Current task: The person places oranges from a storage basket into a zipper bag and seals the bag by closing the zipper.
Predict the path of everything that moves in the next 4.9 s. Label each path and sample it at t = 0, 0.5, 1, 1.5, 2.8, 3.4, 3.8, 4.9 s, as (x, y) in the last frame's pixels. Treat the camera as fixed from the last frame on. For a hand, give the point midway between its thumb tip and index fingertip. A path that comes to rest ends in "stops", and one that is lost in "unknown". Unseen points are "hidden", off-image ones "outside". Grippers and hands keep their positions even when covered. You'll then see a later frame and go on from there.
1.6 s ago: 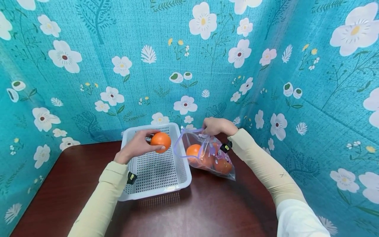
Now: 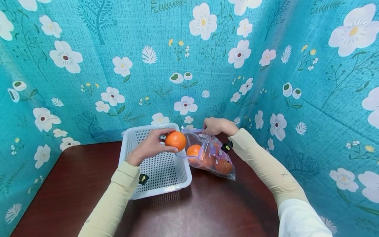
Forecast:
orange: (176, 142) (182, 140) (186, 140) (191, 142) (200, 143) (202, 144) (206, 146) (198, 157)
left hand: (181, 142) (188, 141) (192, 141) (195, 142) (206, 144) (204, 144) (205, 144) (189, 136)

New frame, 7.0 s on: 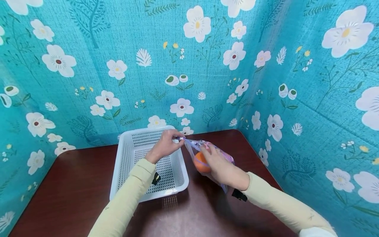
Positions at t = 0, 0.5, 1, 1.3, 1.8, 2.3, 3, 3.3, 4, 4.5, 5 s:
orange: (201, 163) (208, 155) (206, 150) (199, 149) (198, 152) (196, 153) (194, 153) (197, 154) stops
clear zipper bag with purple seal: (208, 159) (213, 156) (213, 153) (212, 151) (213, 151) (214, 154) (210, 150) stops
left hand: (188, 140) (190, 138) (192, 135) (192, 132) (194, 132) (194, 134) (189, 132) stops
right hand: (205, 160) (225, 151) (230, 141) (232, 134) (233, 132) (239, 148) (239, 131) (242, 125) (243, 126) (225, 126) (192, 132)

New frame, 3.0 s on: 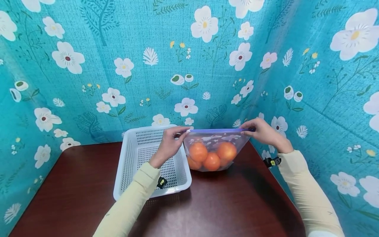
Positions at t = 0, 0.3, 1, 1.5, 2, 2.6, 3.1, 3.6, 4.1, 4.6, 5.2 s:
right hand: (244, 132) (247, 126) (247, 127) (230, 126) (197, 132) (192, 134) (194, 135) (200, 134) (198, 135) (200, 135) (206, 135)

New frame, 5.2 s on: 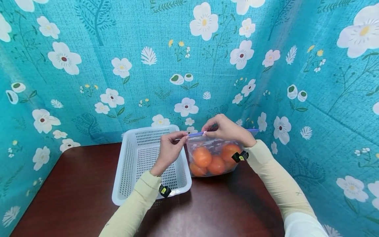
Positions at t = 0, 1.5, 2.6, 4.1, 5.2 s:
left hand: (192, 136) (193, 137) (191, 137) (187, 138) (185, 140)
right hand: (206, 136) (215, 136) (219, 135) (231, 133) (242, 131)

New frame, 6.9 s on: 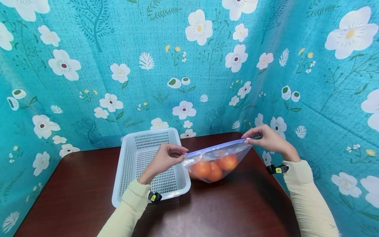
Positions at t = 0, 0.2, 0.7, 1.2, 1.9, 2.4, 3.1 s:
orange: (202, 169) (203, 167) (206, 177) (207, 177) (203, 169) (201, 165) (199, 160)
clear zipper bag with purple seal: (215, 163) (215, 162) (222, 170) (220, 170) (216, 165) (214, 163) (211, 159)
left hand: (190, 155) (190, 155) (192, 152) (191, 149) (186, 138) (185, 134) (184, 131)
right hand: (247, 140) (248, 140) (257, 140) (249, 136) (239, 130) (235, 129) (230, 126)

